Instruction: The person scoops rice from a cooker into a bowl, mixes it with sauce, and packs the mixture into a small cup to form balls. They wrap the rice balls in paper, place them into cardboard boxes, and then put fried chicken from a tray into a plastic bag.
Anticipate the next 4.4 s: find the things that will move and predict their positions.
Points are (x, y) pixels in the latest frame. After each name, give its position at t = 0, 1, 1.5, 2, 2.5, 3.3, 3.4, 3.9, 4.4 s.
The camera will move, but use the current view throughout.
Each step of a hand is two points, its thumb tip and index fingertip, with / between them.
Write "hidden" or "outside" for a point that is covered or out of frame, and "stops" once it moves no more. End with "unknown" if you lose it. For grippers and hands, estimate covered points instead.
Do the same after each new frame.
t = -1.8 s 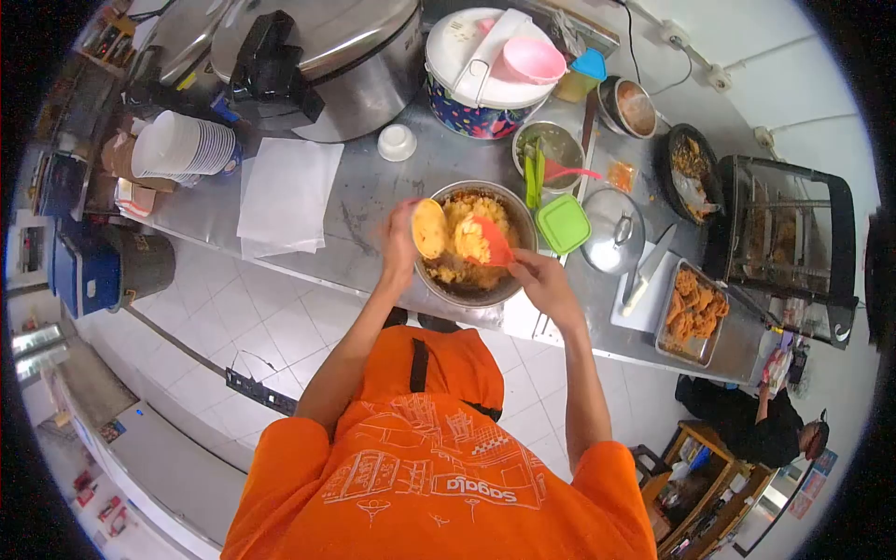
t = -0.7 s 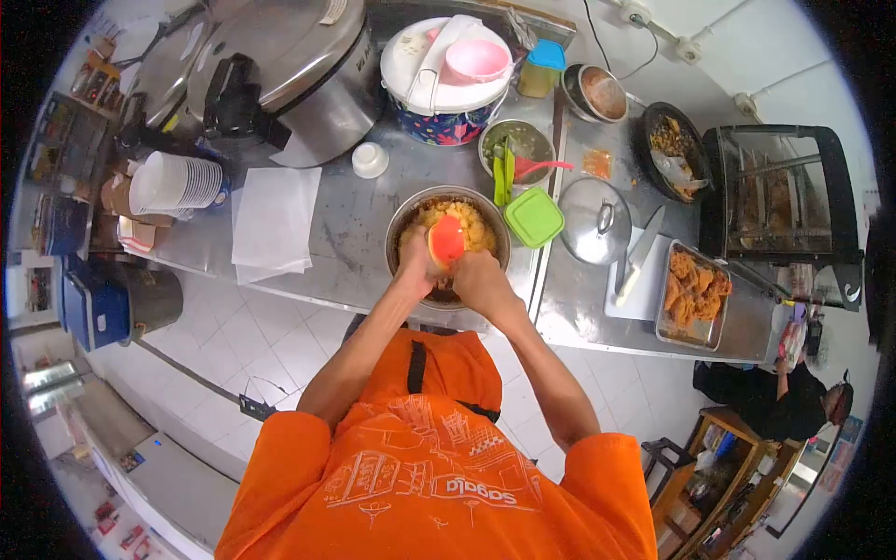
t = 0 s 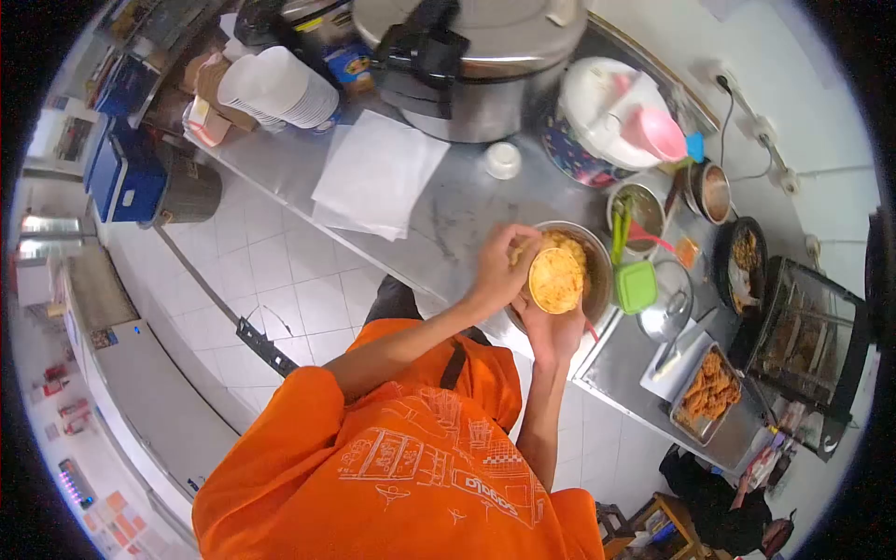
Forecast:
small cream cup: (556, 279) (344, 161) (394, 219) (513, 215) (522, 235) (526, 230) (539, 234) (559, 270) (529, 241)
red rice paddle: (589, 329) (589, 329) (589, 329) (560, 289) (533, 301) (545, 310) (565, 310) (562, 286) (517, 287)
left hand: (529, 238)/(529, 231) (342, 209)/(326, 160) (382, 199)/(406, 203) (487, 193)/(505, 191) (500, 224)/(509, 210) (509, 217)/(518, 201) (530, 213)/(542, 202) (564, 246)/(577, 254) (509, 227)/(524, 215)
right hand: (583, 280)/(555, 252) (335, 169)/(348, 146) (492, 246)/(504, 244) (568, 319)/(577, 315) (560, 317)/(562, 311) (561, 311)/(556, 304) (584, 318)/(577, 313) (594, 320)/(597, 314) (538, 295)/(539, 299)

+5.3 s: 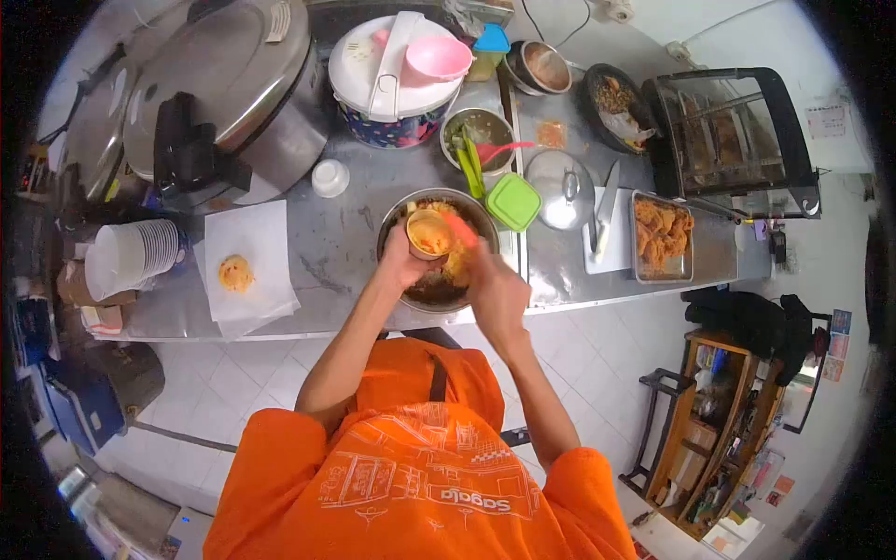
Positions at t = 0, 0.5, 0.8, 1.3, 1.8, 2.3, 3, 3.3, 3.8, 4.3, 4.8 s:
small cream cup: (427, 234) (423, 246) (407, 247) (369, 228) (376, 221) (378, 232) (378, 226) (424, 232) (424, 246) (418, 250) (418, 237)
red rice paddle: (461, 231) (451, 254) (462, 254) (409, 250) (453, 261) (423, 279) (430, 272) (433, 237) (438, 258) (450, 248) (437, 246)
left hand: (418, 218)/(442, 217) (411, 224)/(436, 228) (386, 225)/(403, 226) (336, 231)/(348, 209) (345, 211)/(361, 194) (354, 231)/(359, 208) (347, 217)/(359, 199) (405, 208)/(434, 212) (413, 219)/(437, 226) (403, 224)/(431, 234) (405, 221)/(412, 214)
right hand: (480, 266)/(482, 244) (469, 282)/(469, 285) (478, 270)/(483, 279) (424, 262)/(426, 264) (465, 284)/(464, 282) (445, 282)/(449, 288) (456, 281)/(451, 279) (440, 281)/(444, 259) (449, 287)/(447, 287) (472, 264)/(469, 277) (464, 269)/(449, 290)

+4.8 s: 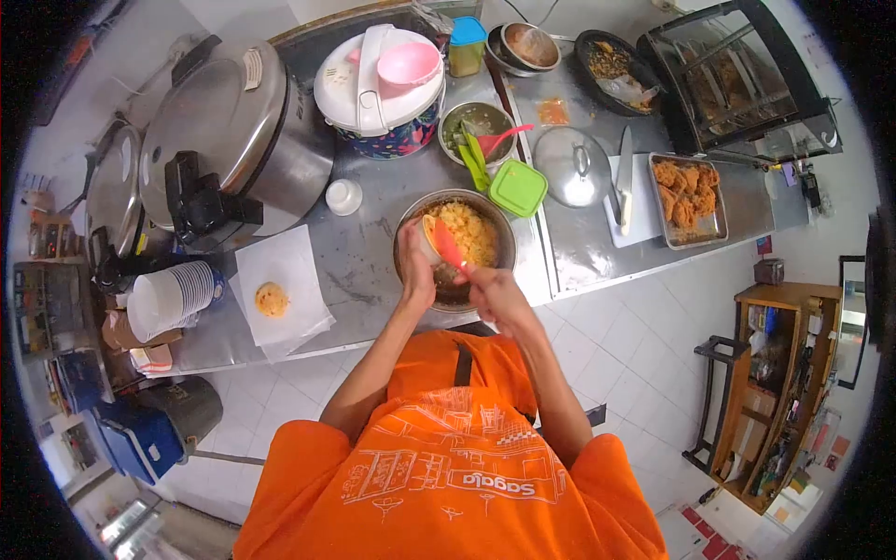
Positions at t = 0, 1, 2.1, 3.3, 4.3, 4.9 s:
small cream cup: (428, 239) (353, 259) (362, 256) stops
red rice paddle: (448, 245) (432, 272) stops
white wrapping paper: (281, 287) (272, 297) (256, 300) (264, 298) (260, 303) (269, 304)
left hand: (413, 226)/(420, 218) (298, 340)/(279, 337) (236, 331)/(233, 330) (278, 322)/(261, 302) (244, 307)/(234, 294) (255, 319)/(253, 310)
right hand: (473, 263)/(462, 286) (333, 288)/(345, 240) (279, 312)/(279, 300) (265, 268)/(264, 264) (262, 279)/(261, 270) (285, 300)/(283, 295)

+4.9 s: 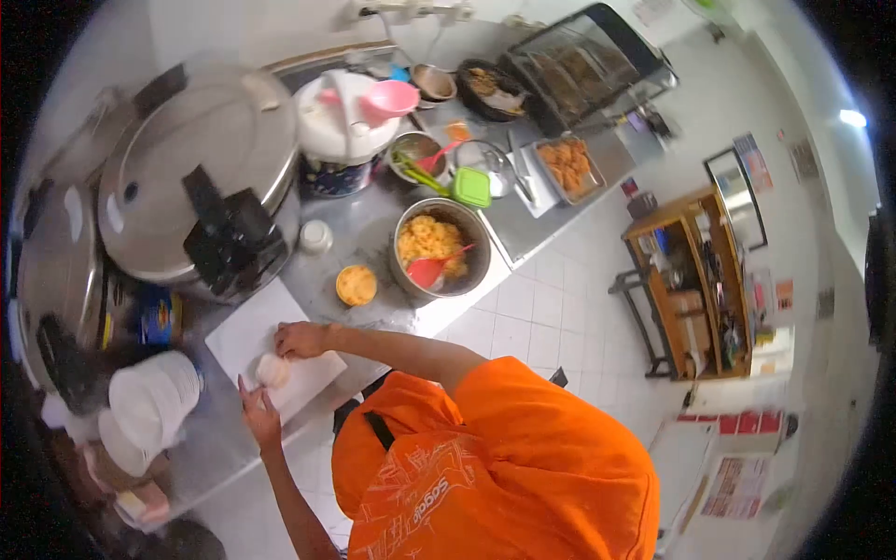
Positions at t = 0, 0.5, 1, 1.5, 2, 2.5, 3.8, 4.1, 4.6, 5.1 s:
white wrapping paper: (273, 370) (266, 377) (296, 378) (339, 357) (389, 309) stops
white wrapping paper: (266, 343) (266, 343) (266, 343) (266, 343) (266, 343) (266, 343) (266, 343) (264, 370) (269, 365) (275, 351)
yellow rice ball: (273, 370) (265, 377) (295, 377) (339, 357) (389, 309) stops
left hand: (263, 392)/(257, 383) (259, 390)/(248, 373) (292, 393)/(279, 374) (322, 365)/(311, 352) (368, 303)/(328, 281) (368, 297)/(330, 261) (282, 429)/(277, 414) (270, 433)/(264, 415) (242, 384)/(238, 381) (286, 378)/(271, 359)
right hand: (289, 358)/(283, 356) (276, 363)/(269, 358) (295, 380)/(297, 364) (331, 377)/(335, 338) (378, 319)/(394, 297) (394, 329)/(396, 322) (342, 298)/(333, 281) (311, 394)/(304, 385) (286, 331)/(292, 334) (324, 310)/(333, 313)

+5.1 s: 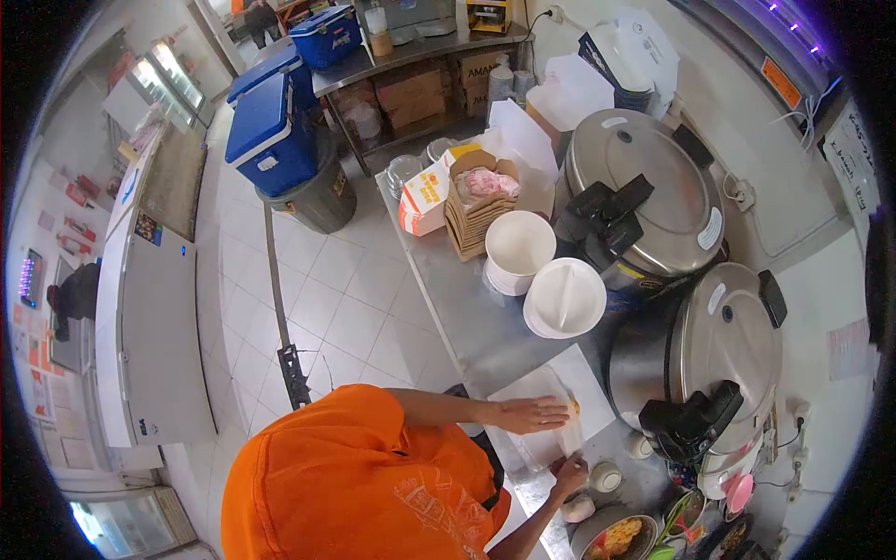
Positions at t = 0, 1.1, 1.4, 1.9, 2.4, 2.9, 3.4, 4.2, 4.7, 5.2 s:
small cream cup: (606, 476) (606, 476) (606, 476) (606, 476) (606, 476) (606, 476) (606, 476) (606, 476) (604, 467) (601, 458)
white wrapping paper: (556, 409) (558, 408) (556, 411) (560, 404) (564, 409) (560, 415) (551, 414) (574, 482) (627, 485) (633, 475)
yellow rice ball: (570, 409) hidden hidden hidden (567, 411) (565, 419) (554, 419) (576, 485) (629, 487) (634, 476)
left hand: (542, 427)/(563, 417) (550, 431)/(572, 418) (550, 425)/(571, 417) (554, 418)/(572, 405) (562, 395)/(563, 393) (547, 403)/(566, 393) (546, 403)/(556, 400) (567, 459)/(588, 450) (630, 484)/(634, 460) (598, 481)/(623, 458)
right hand: (583, 456)/(577, 461) (576, 412)/(578, 405) (576, 419)/(583, 411) (555, 421)/(565, 409) (579, 422)/(584, 418) (568, 440)/(573, 430) (561, 429)/(568, 422) (568, 474)/(578, 470) (619, 480)/(645, 488) (627, 470)/(641, 483)

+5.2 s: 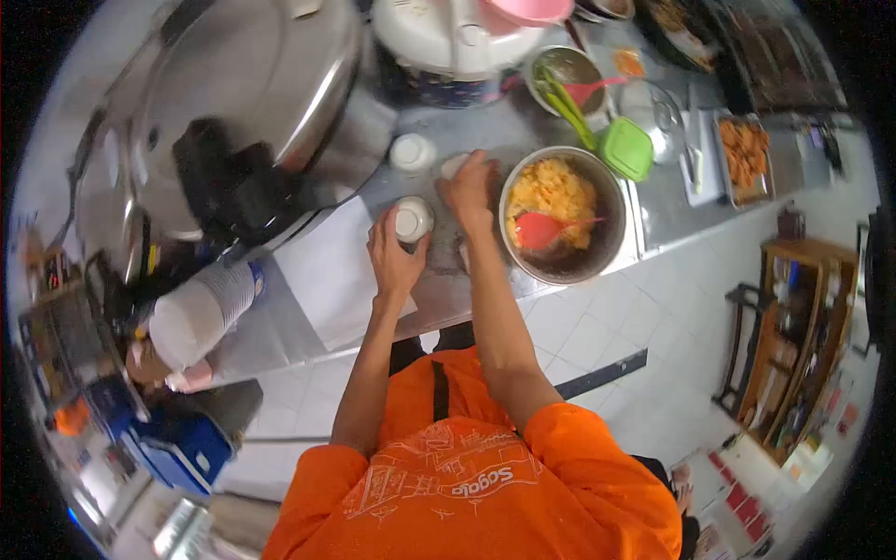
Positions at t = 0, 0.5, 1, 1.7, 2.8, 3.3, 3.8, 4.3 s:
small cream cup: (410, 220) (396, 240) stops
white wrapping paper: (456, 168) (465, 190) (465, 190) hidden hidden hidden hidden hidden
yellow rice ball: (456, 168) (465, 190) (465, 190) hidden hidden hidden hidden hidden
open white cardboard food box: (121, 313) (121, 313) (121, 313) (130, 304) (122, 317) (122, 314) (131, 283) hidden
left hand: (430, 239)/(399, 204) (316, 370)/(302, 358) (252, 404)/(247, 390) (139, 340)/(120, 324) (105, 332)/(98, 325) (105, 327)/(99, 323) (124, 293)/(127, 290) (215, 430)/(210, 424)
right hand: (443, 179)/(479, 152) (356, 324)/(359, 319) (281, 359)/(299, 363) (134, 318)/(141, 313) (92, 314)/(93, 306) (104, 296)/(107, 290) (67, 360)/(65, 349) (337, 423)/(339, 417)

